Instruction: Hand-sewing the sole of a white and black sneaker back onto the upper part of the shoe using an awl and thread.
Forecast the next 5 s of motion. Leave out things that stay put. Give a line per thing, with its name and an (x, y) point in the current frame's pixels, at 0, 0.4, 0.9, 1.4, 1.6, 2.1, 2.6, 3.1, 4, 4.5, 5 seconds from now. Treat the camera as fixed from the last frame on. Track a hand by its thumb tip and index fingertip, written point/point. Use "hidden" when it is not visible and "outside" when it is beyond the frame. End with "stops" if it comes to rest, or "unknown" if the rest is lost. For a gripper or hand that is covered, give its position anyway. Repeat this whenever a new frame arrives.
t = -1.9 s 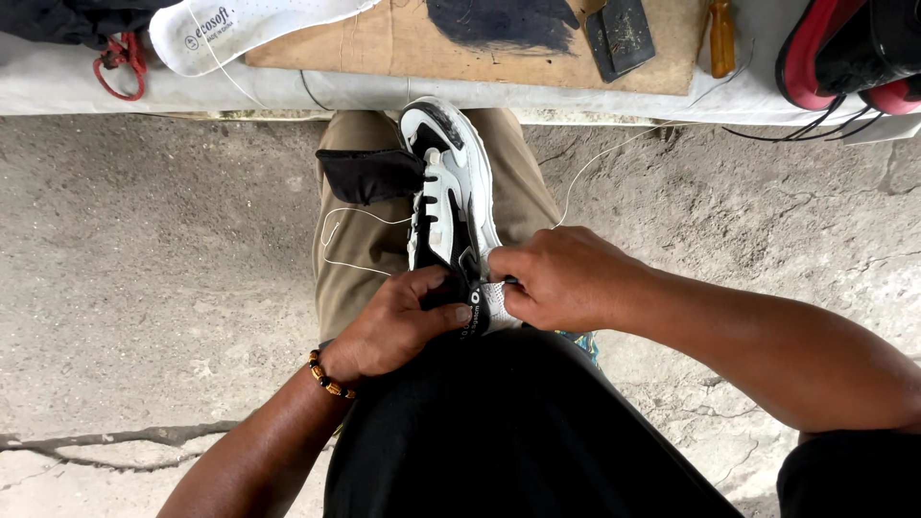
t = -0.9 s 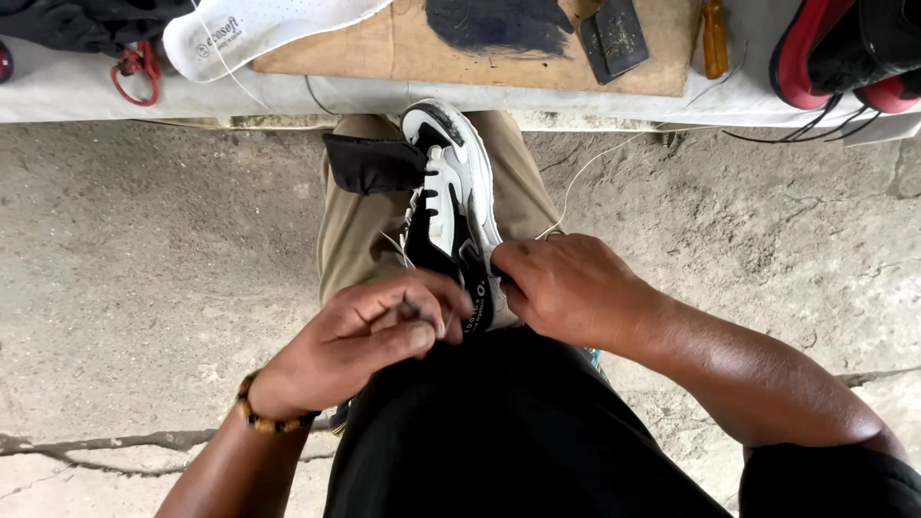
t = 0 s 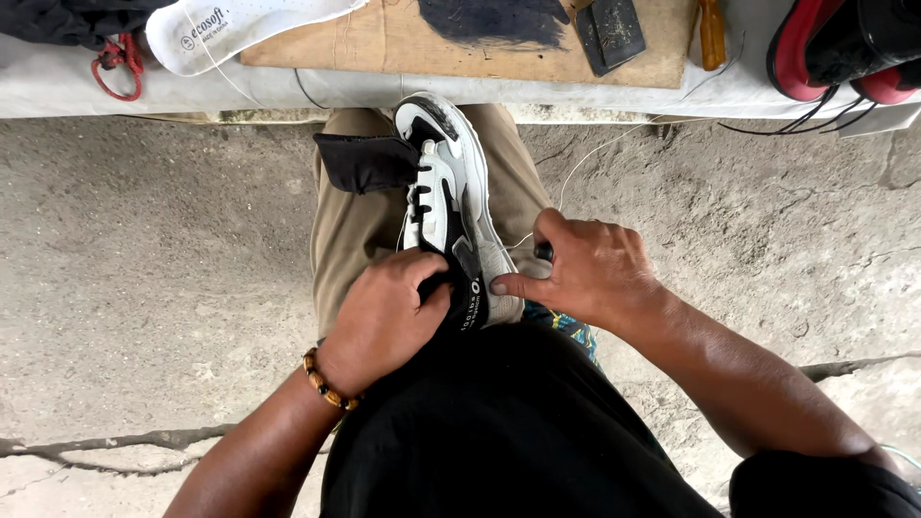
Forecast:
red-handled awl: (543, 252) (555, 282) (516, 260) (519, 266) (519, 265) (561, 281) (608, 218) (524, 275) (527, 291) (523, 289) (497, 281)
white sewing thread: (558, 209) (546, 225) (560, 207) (556, 207) (556, 207) (535, 253) (544, 210) (546, 227) (537, 228) stops
left hand: (450, 287)/(452, 275) (449, 285)/(433, 290) (354, 231)/(340, 258) (430, 283)/(443, 260) (435, 290)/(434, 280) (435, 281)/(417, 281) (439, 320)/(430, 326) (448, 289)/(432, 274) (467, 304)/(462, 299) (464, 305)/(464, 298) (469, 312)/(475, 295)
right hand: (495, 286)/(547, 250) (552, 262)/(529, 263) (516, 264)/(507, 247) (516, 270)/(508, 257) (515, 270)/(503, 257) (563, 263)/(531, 272) (635, 205)/(606, 224) (503, 280)/(509, 280) (518, 298)/(500, 274) (522, 293)/(498, 275) (515, 292)/(519, 290)

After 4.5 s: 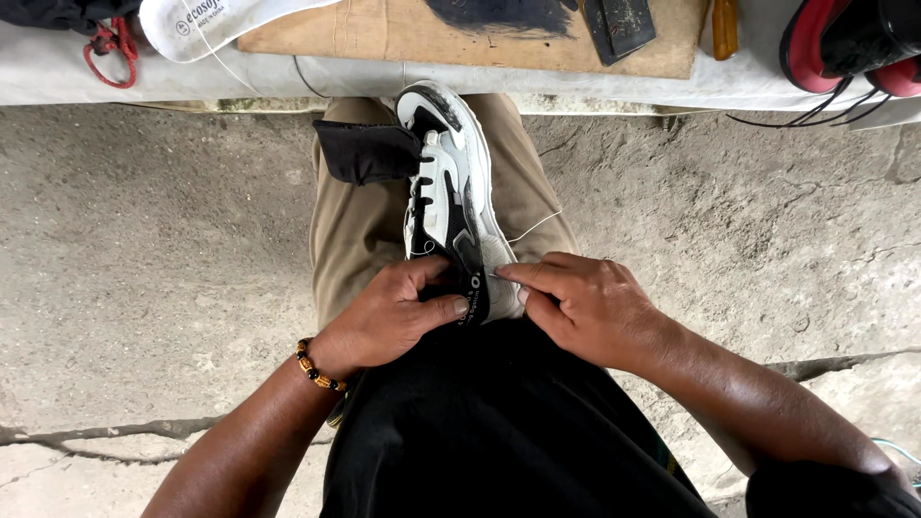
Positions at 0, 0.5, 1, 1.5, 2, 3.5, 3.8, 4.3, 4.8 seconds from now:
red-handled awl: (524, 285) (497, 276) (502, 274) (511, 264) (505, 270) (522, 260) (530, 266) (587, 287) (659, 220)
white sewing thread: (538, 224) (538, 224) (538, 224) (384, 253) (545, 228) (406, 249) (413, 259) (541, 243) (560, 204)
left hand: (464, 300)/(464, 293) (469, 308)/(475, 290) (473, 294)/(449, 267) (397, 304)/(403, 298) (449, 282)/(454, 275) (373, 240)/(352, 268) (413, 284)/(385, 312) (439, 291)/(455, 264) (442, 293)/(454, 275)
right hand: (523, 289)/(498, 271) (516, 288)/(519, 286) (502, 287)/(504, 270) (502, 279)/(497, 270) (506, 289)/(512, 268) (531, 262)/(519, 251) (519, 268)/(504, 257) (589, 261)/(553, 265) (692, 161)/(669, 244)

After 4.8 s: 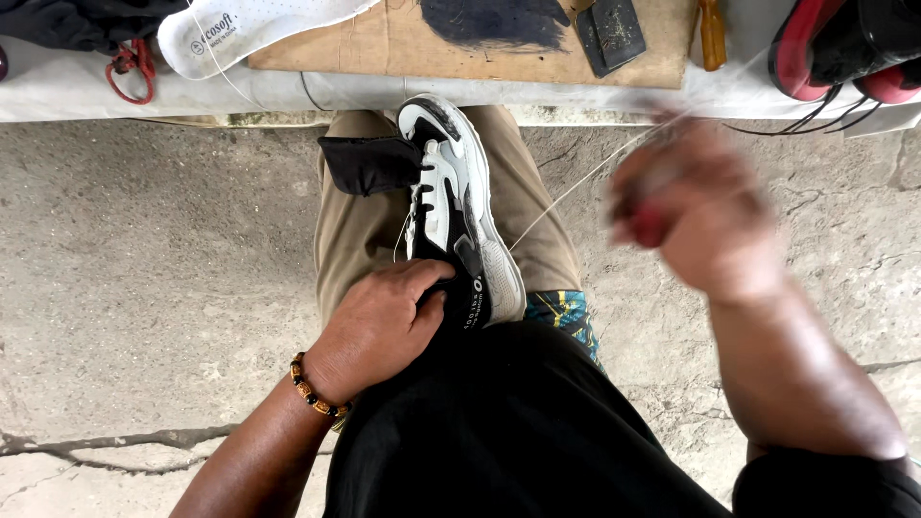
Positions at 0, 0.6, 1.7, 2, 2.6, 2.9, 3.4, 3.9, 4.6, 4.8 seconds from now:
red-handled awl: (646, 220) (526, 279) (533, 296) (521, 292) (515, 280) (512, 273) (512, 273) (517, 275) (559, 306) (568, 298)
white sewing thread: (553, 207) (551, 233) (544, 238) (544, 238) (544, 238) (507, 254) (435, 287) (551, 232) (541, 238) (542, 241)
left hand: (441, 295)/(453, 278) (437, 289)/(418, 279) (468, 310)/(472, 302) (470, 310)/(478, 297) (466, 313)/(474, 298) (477, 304)/(481, 288) (413, 293)/(415, 284) (459, 290)/(472, 276) (459, 280)/(444, 282) (434, 268)/(420, 280)
right hand: (675, 164)/(656, 243) (504, 282)/(510, 280) (526, 300)/(506, 281) (528, 300)/(510, 287) (497, 300)/(495, 282) (513, 290)/(504, 276) (515, 284)/(521, 268) (508, 288)/(524, 269) (541, 291)/(522, 284) (556, 274)/(534, 274)

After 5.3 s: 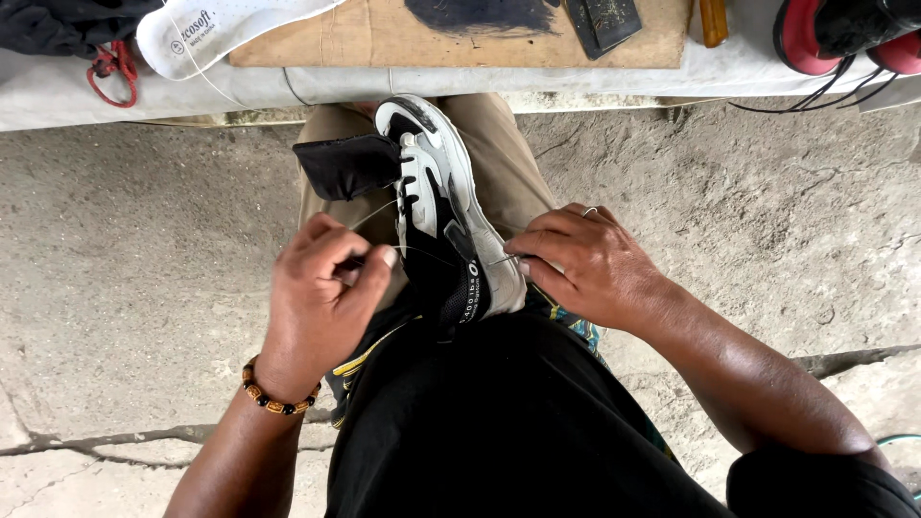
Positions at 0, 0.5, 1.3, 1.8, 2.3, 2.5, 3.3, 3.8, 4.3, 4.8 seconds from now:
red-handled awl: (521, 259) (547, 263) (590, 230) (528, 267) (534, 262) (566, 270) (538, 284) (525, 279) (530, 278) (509, 276)
white sewing thread: (403, 248) (541, 231) (546, 213) (537, 220) (529, 216) (534, 226) (529, 220) stops
left hand: (384, 251)/(370, 269) (432, 279)/(432, 273) (443, 290)/(450, 273) (438, 283)/(423, 268) (455, 295)/(437, 270) (485, 305)/(469, 305) (465, 291)/(465, 296) (465, 293)/(470, 291) (461, 292)/(471, 285) (461, 293)/(474, 284)
right hand: (520, 261)/(512, 247) (540, 261)/(516, 258) (577, 215)/(560, 218) (502, 268)/(511, 276) (506, 265)/(507, 253) (557, 269)/(531, 238) (520, 287)/(500, 266) (524, 281)/(501, 273) (525, 278)/(500, 265) (519, 288)/(516, 283)

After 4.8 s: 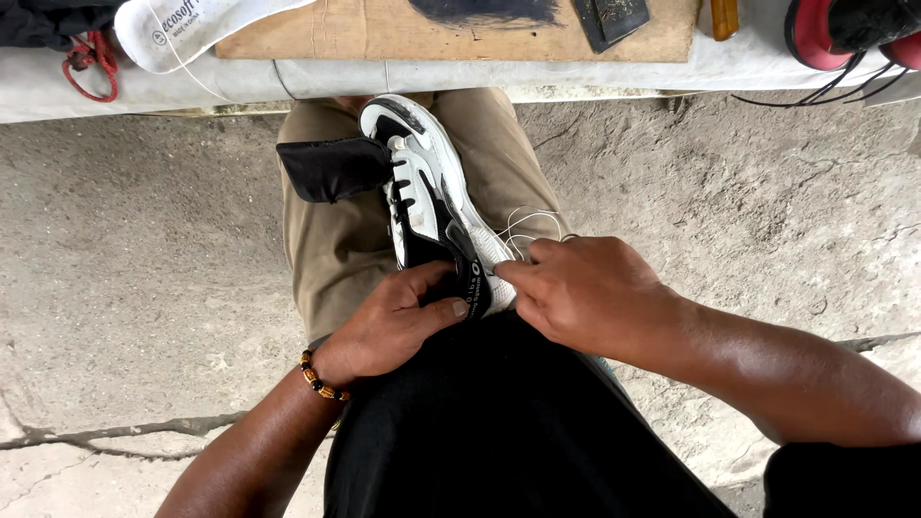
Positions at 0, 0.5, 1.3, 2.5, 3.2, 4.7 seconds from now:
red-handled awl: (509, 279) (507, 275) (504, 270) (548, 289) (523, 255) (683, 185)
white sewing thread: (530, 222) (530, 222) (534, 225) (531, 219) (529, 216) (560, 199)
left hand: (461, 297)/(473, 287) (462, 301)/(474, 284) (408, 312)/(424, 315) (451, 276)/(447, 271) (351, 226)/(341, 227) (437, 288)/(449, 270)
right hand: (520, 292)/(517, 286) (488, 288)/(501, 273) (512, 273)/(523, 266) (528, 254)/(513, 255) (517, 258)/(505, 244) (704, 153)/(681, 160)

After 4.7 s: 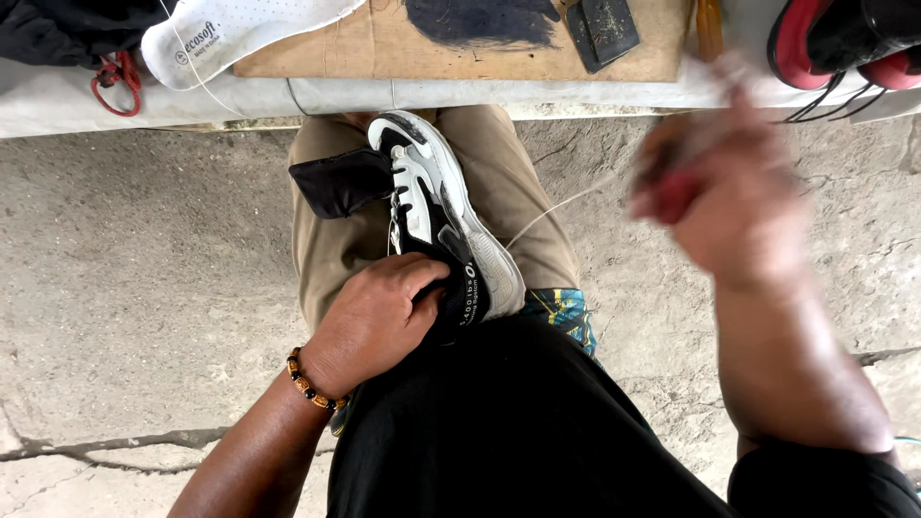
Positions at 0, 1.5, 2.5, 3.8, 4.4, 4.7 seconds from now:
red-handled awl: (668, 194) (540, 291) (515, 291) (518, 264) (545, 266) (555, 273)
white sewing thread: (554, 209) (534, 229) (534, 229) (551, 226) (539, 223) (539, 222)
left hand: (437, 294)/(449, 277) (472, 296)/(472, 302) (468, 298)/(480, 292) (446, 317)/(455, 322) (456, 285)/(474, 271) (466, 280)/(463, 268)
right hand: (686, 165)/(665, 171) (529, 300)/(509, 268) (519, 296)/(519, 294) (526, 277)/(535, 262) (516, 284)/(559, 260) (521, 288)/(530, 263)

